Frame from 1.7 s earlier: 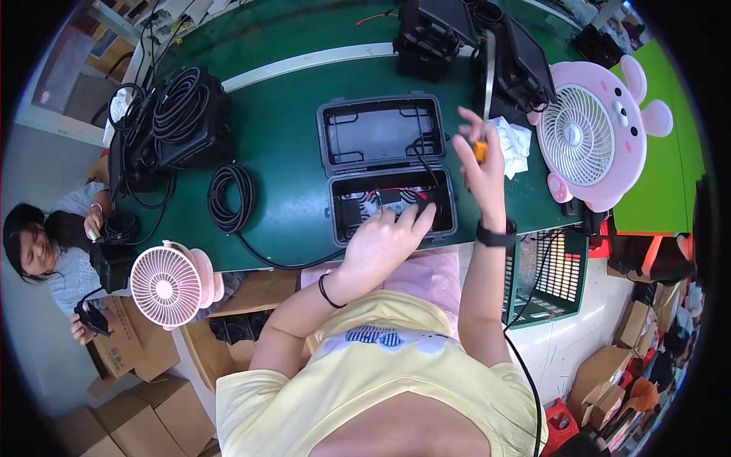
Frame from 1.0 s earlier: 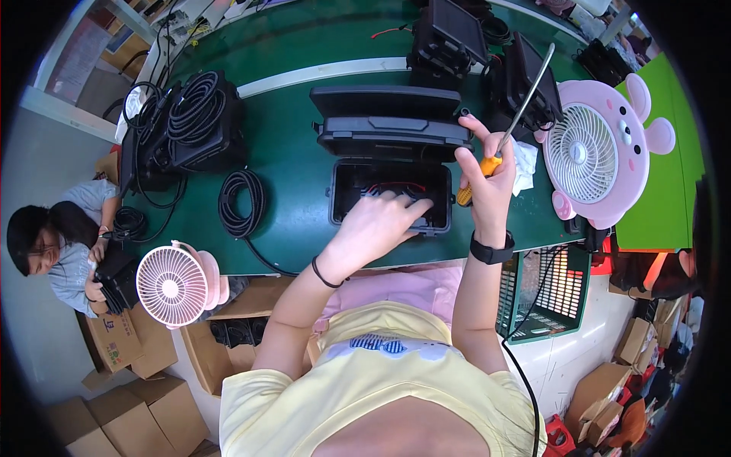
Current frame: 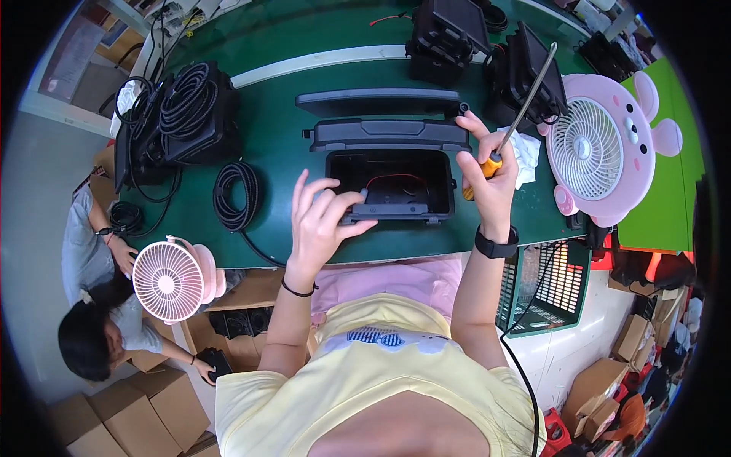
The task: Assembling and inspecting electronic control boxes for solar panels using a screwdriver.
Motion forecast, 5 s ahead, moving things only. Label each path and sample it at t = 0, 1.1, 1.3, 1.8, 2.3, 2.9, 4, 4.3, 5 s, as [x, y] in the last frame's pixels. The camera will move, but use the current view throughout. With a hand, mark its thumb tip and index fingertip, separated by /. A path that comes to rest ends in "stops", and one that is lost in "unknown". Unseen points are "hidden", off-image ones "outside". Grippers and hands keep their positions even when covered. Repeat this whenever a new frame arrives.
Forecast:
yellow-handled screwdriver: [508, 136] [487, 158] [508, 169] [473, 167] [419, 149] [409, 134] [405, 126] [457, 173] [396, 178]
black solar panel control box: [388, 160] [383, 157] [384, 156] [379, 159] [378, 150] [376, 128] [372, 124] [346, 120] [336, 124]
left hand: [370, 218]/[356, 198] [352, 185]/[334, 168] [352, 185]/[333, 169] [351, 195]/[335, 179] [347, 166]/[328, 142] [343, 173]/[344, 126] [350, 168]/[343, 123] [338, 172]/[317, 132] [322, 142]/[315, 109]
right hand: [457, 155]/[483, 157] [449, 166]/[462, 173] [465, 173]/[471, 184] [423, 179]/[449, 182] [410, 199]/[443, 178] [409, 168]/[441, 152] [416, 162]/[432, 150] [429, 183]/[447, 184] [420, 211]/[417, 192]

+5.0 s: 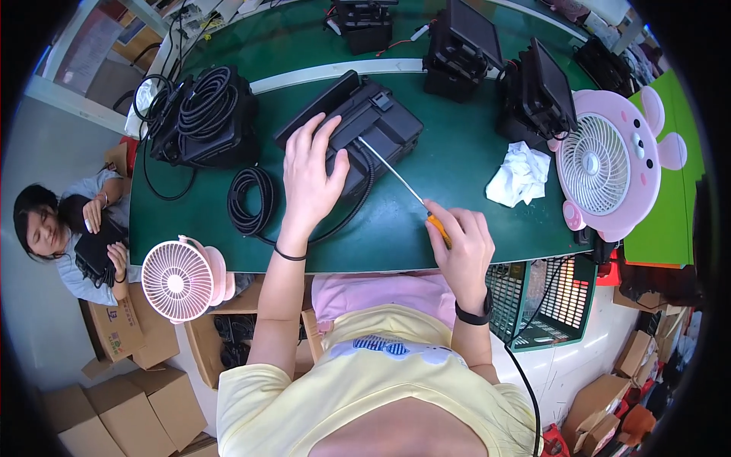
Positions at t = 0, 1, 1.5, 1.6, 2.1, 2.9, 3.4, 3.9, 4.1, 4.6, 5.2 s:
yellow-handled screwdriver: [410, 190] [400, 198] [398, 199] [395, 201] [484, 169] [462, 146] [482, 151] [465, 148] [462, 149] [452, 151] [429, 144]
black solar panel control box: [354, 135] [348, 134] [348, 135] [348, 134] [345, 170] [359, 215] [383, 206] [261, 112] [247, 110] [234, 109] [234, 109]
black solar panel control box: [365, 22] [365, 22] [365, 22] [365, 22] [365, 22] [365, 22] [365, 22] [365, 22] [365, 22] [365, 22] [308, 6]
left hand: [339, 152]/[334, 119] [336, 156]/[334, 123] [337, 156]/[335, 123] [336, 155]/[335, 122] [332, 213]/[344, 208] [312, 250]/[303, 205] [364, 246]/[336, 193] [298, 148]/[271, 133] [285, 143]/[246, 135] [325, 124]/[315, 115] [347, 38]/[345, 33]
right hand: [433, 223]/[430, 205] [422, 235]/[419, 211] [423, 236]/[417, 210] [416, 239]/[412, 211] [465, 207]/[471, 194] [425, 172]/[443, 161] [449, 166]/[463, 164] [441, 170]/[447, 169] [439, 173]/[445, 171] [433, 176]/[440, 173] [426, 171]/[433, 167]

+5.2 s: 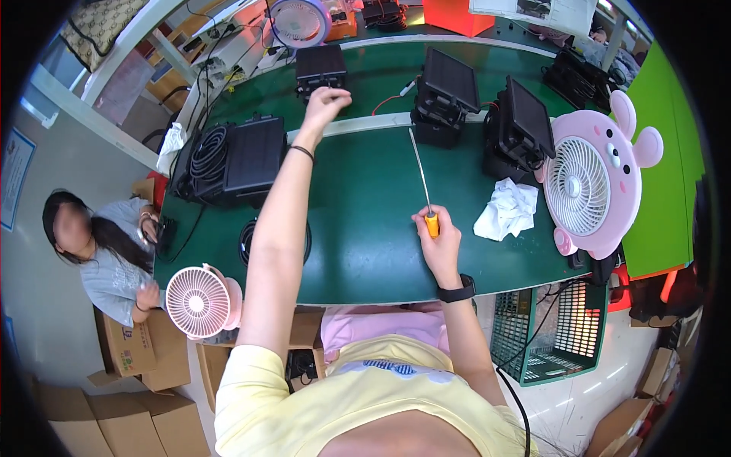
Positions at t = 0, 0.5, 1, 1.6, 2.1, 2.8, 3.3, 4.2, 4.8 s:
yellow-handled screwdriver: [426, 192] [458, 194] [502, 208] [488, 197] [464, 212] [465, 210] [463, 210] [460, 217] [452, 153]
black solar panel control box: [321, 73] [374, 92] [431, 190] [380, 215] [385, 222] stops
coiled black corrugated cable: hidden hidden hidden [379, 245] [393, 254] [295, 236] stops
left hand: [357, 99]/[356, 94] [400, 146]/[390, 134] [389, 201]/[418, 182] [364, 161]/[370, 142] [392, 275]/[400, 242] [365, 294]/[386, 289] [385, 284]/[391, 278] [408, 265]/[404, 240] [397, 287]/[401, 270]
right hand: [423, 216]/[429, 212] [438, 214]/[444, 213] [472, 216]/[477, 212] [456, 216]/[465, 208] [436, 244]/[449, 228] [437, 242]/[451, 230] [436, 238]/[449, 226] [435, 247]/[449, 234] [436, 179]/[449, 172]

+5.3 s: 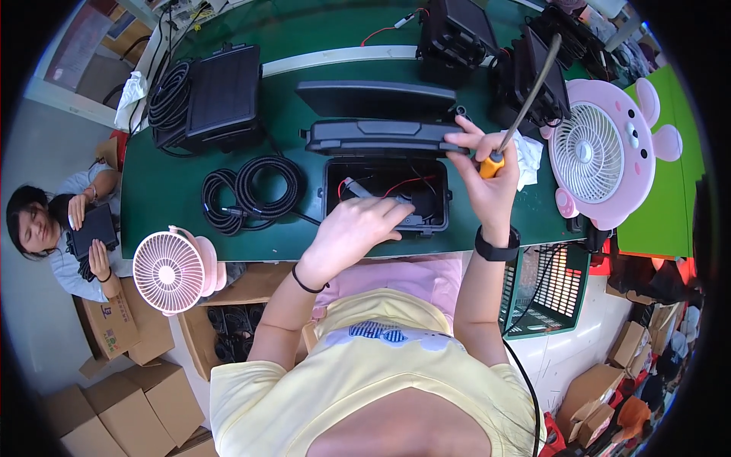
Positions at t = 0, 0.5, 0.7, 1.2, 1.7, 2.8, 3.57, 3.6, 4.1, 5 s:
yellow-handled screwdriver: [508, 137] [513, 142] [506, 141] [490, 142] [487, 131] [437, 142] [408, 130] [410, 127] [468, 161] [402, 168]
black solar panel control box: [384, 160] [386, 159] [384, 162] [385, 153] [388, 149] [382, 147] [381, 129] [380, 125] [379, 118] [358, 106]
left hand: [397, 237]/[407, 207] [350, 227]/[338, 199] [353, 215]/[337, 190] [351, 189]/[330, 160] [367, 176]/[333, 128] [362, 171]/[331, 147] [352, 152]/[348, 121] [352, 151]/[348, 121] [395, 117]/[397, 85] [336, 76]/[342, 78]
right hand: [451, 149]/[481, 153] [447, 165]/[479, 161] [449, 163]/[476, 164] [446, 152]/[461, 158] [446, 142]/[461, 150] [421, 178]/[448, 174] [407, 167]/[433, 150] [407, 165]/[434, 149] [453, 182]/[470, 172] [416, 202]/[414, 175]

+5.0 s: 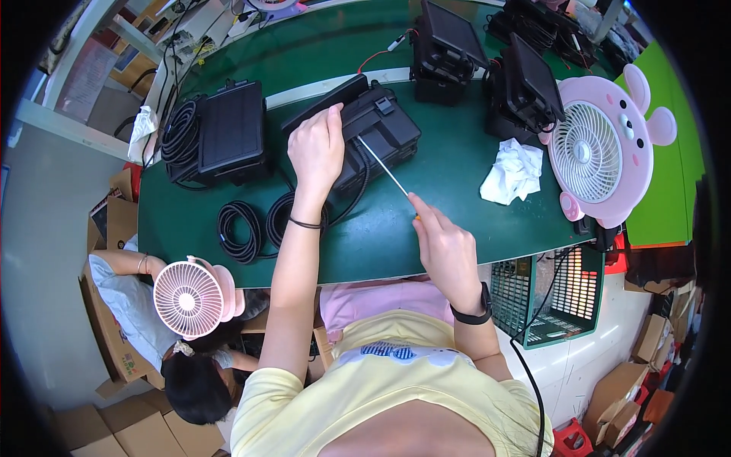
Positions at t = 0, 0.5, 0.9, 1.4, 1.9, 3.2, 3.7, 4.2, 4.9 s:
yellow-handled screwdriver: [403, 191] [397, 199] [392, 200] [390, 206] [498, 184] [501, 180] [497, 176] [501, 189] [463, 208]
black solar panel control box: [358, 135] [359, 133] [356, 135] [357, 133] [368, 173] [393, 199] [383, 196] [392, 175] [370, 144]
coiled black corrugated cable: [286, 221] [286, 221] [286, 221] [286, 221] [286, 221] [286, 232] [395, 228] [350, 184] [333, 129]
left hand: [333, 108]/[340, 109] [332, 110]/[341, 112] [330, 112]/[338, 111] [329, 116]/[341, 112] [340, 196]/[354, 177] [305, 259]/[298, 228] [362, 273]/[391, 265] [311, 220]/[325, 186] [395, 201]/[405, 155]
right hand: [419, 223]/[416, 197] [415, 234]/[410, 204] [415, 241]/[405, 205] [405, 241]/[404, 210] [470, 193]/[478, 195] [470, 186]/[483, 192] [456, 193]/[474, 195] [452, 201]/[473, 204] [430, 222]/[442, 222]

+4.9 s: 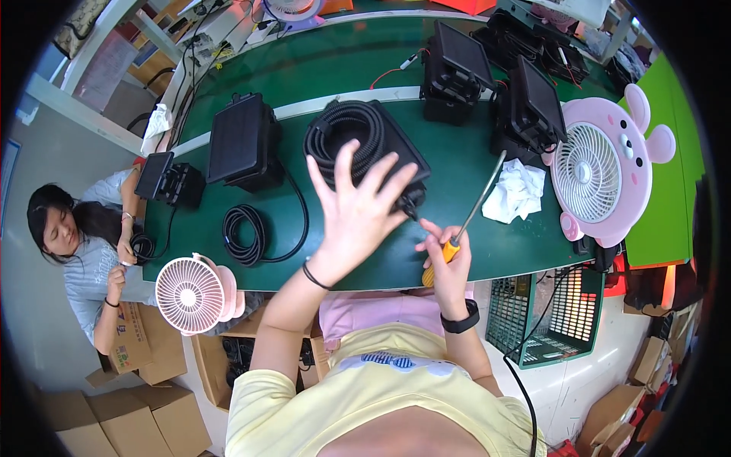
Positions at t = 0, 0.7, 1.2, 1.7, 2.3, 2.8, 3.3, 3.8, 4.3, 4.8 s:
yellow-handled screwdriver: [465, 224] [438, 141] [421, 99] [437, 185] [452, 202] [452, 199] [455, 204] [452, 202] [469, 199] [513, 207]
black solar panel control box: [379, 158] [307, 110] [281, 102] [275, 103] [278, 109] [272, 108] [237, 159] [257, 152] stops
black solar panel control box: [456, 72] [456, 72] [457, 72] [447, 133] [450, 139] [447, 137] [449, 138] [447, 137] [451, 142] [457, 170]
coiled black corrugated cable: [345, 141] [315, 65] [314, 65] [314, 65] [314, 65] [314, 65] [323, 104] [340, 147] [340, 147] [321, 139]
left hand: [399, 214]/[411, 169] [311, 138]/[307, 111] [305, 134]/[289, 107] [302, 129]/[293, 105] [293, 108]/[255, 96] [303, 131]/[238, 139] [286, 206]/[205, 211] [302, 177]/[228, 200] [349, 194]/[349, 184] [354, 149]/[362, 132]
right hand: [432, 236]/[443, 237] [440, 164]/[440, 157] [433, 123]/[432, 117] [445, 203]/[445, 196] [444, 209]/[447, 203] [441, 205]/[449, 199] [443, 208]/[448, 202] [444, 209]/[447, 202] [446, 207]/[455, 205] [475, 212]/[491, 214]

